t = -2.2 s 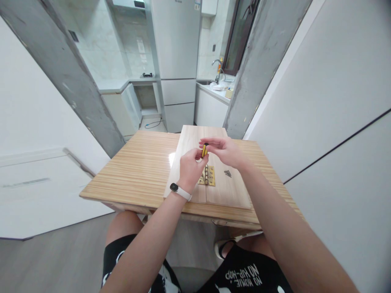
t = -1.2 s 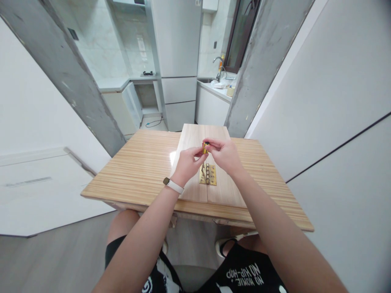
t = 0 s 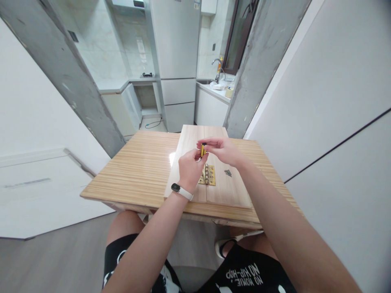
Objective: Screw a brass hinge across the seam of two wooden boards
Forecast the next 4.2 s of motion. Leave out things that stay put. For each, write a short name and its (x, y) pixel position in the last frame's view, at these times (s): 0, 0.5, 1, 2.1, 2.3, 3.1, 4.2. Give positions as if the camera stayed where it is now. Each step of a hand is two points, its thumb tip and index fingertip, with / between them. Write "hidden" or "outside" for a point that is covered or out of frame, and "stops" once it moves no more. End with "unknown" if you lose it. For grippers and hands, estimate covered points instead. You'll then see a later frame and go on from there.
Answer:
yellow and black screwdriver: (202, 154) (203, 152) (205, 153) (255, 173) (259, 180) (257, 183) (257, 183)
left hand: (208, 154)/(206, 156) (207, 153)/(205, 157) (209, 154)/(207, 156) (224, 173)/(226, 172) (228, 173)/(229, 174) (213, 166)/(215, 168) (214, 164)/(217, 164)
right hand: (204, 149)/(198, 143) (203, 149)/(199, 143) (206, 148)/(202, 142) (257, 162)/(259, 158) (261, 171)/(262, 166) (259, 174)/(260, 169) (260, 176)/(260, 171)

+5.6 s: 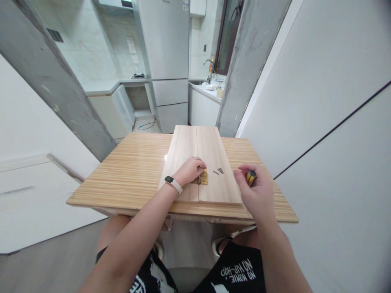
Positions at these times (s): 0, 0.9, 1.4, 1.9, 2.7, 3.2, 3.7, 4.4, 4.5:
yellow and black screwdriver: (250, 177) (222, 172) (217, 153) (212, 152) (206, 152) stops
right hand: (233, 171)/(234, 171) (211, 167)/(216, 174) (223, 132)/(220, 149) (214, 133)/(214, 148) (205, 139)/(205, 148) (212, 139)/(204, 143) (203, 142)/(206, 144) (211, 140)/(206, 142) (211, 139)/(208, 142)

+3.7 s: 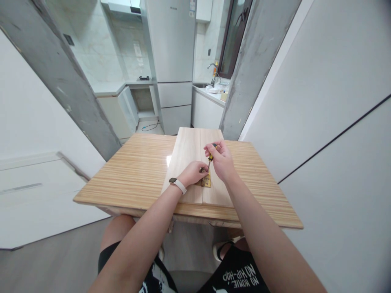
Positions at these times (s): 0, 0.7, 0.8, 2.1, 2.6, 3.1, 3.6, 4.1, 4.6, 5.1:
left hand: (207, 173)/(209, 174) (209, 172)/(209, 173) (209, 172)/(209, 173) (216, 159)/(215, 155) (216, 158)/(214, 159) (215, 160)/(218, 159) (217, 162)/(218, 159) (216, 163)/(215, 159) (216, 162)/(216, 160) (213, 164)/(216, 162)
right hand: (209, 145)/(212, 147) (217, 143)/(211, 145) (217, 142)/(213, 145) (210, 151)/(213, 151) (210, 151)/(216, 151) (217, 154)/(211, 148) (216, 153)/(217, 150) (214, 152)/(222, 155) (216, 154)/(211, 146) (217, 156)/(212, 151)

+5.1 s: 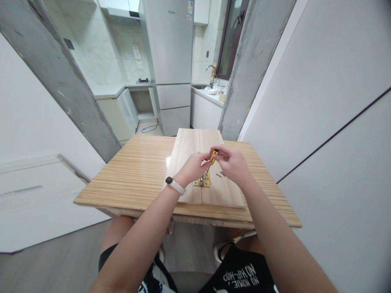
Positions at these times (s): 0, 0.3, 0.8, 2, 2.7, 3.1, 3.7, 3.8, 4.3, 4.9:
right hand: (215, 156)/(210, 151) (214, 155)/(216, 151) (213, 152)/(223, 158) (216, 156)/(212, 152) (209, 154)/(214, 156) (217, 156)/(209, 149) (215, 154)/(215, 152) (214, 153)/(215, 152) (213, 152)/(219, 155) (218, 157)/(213, 154)

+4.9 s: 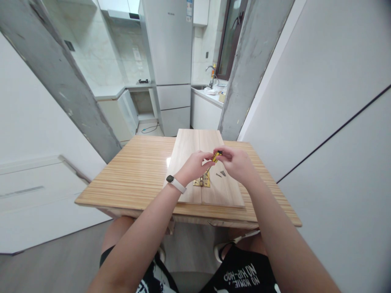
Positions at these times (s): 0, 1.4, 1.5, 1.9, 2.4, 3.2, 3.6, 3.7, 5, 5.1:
right hand: (218, 157)/(213, 154) (217, 155)/(209, 149) (217, 155)/(209, 150) (217, 155)/(214, 151) (215, 152)/(221, 157) (217, 156)/(209, 151) (218, 157)/(210, 153) (218, 156)/(211, 153) (216, 156)/(210, 147) (218, 156)/(208, 149)

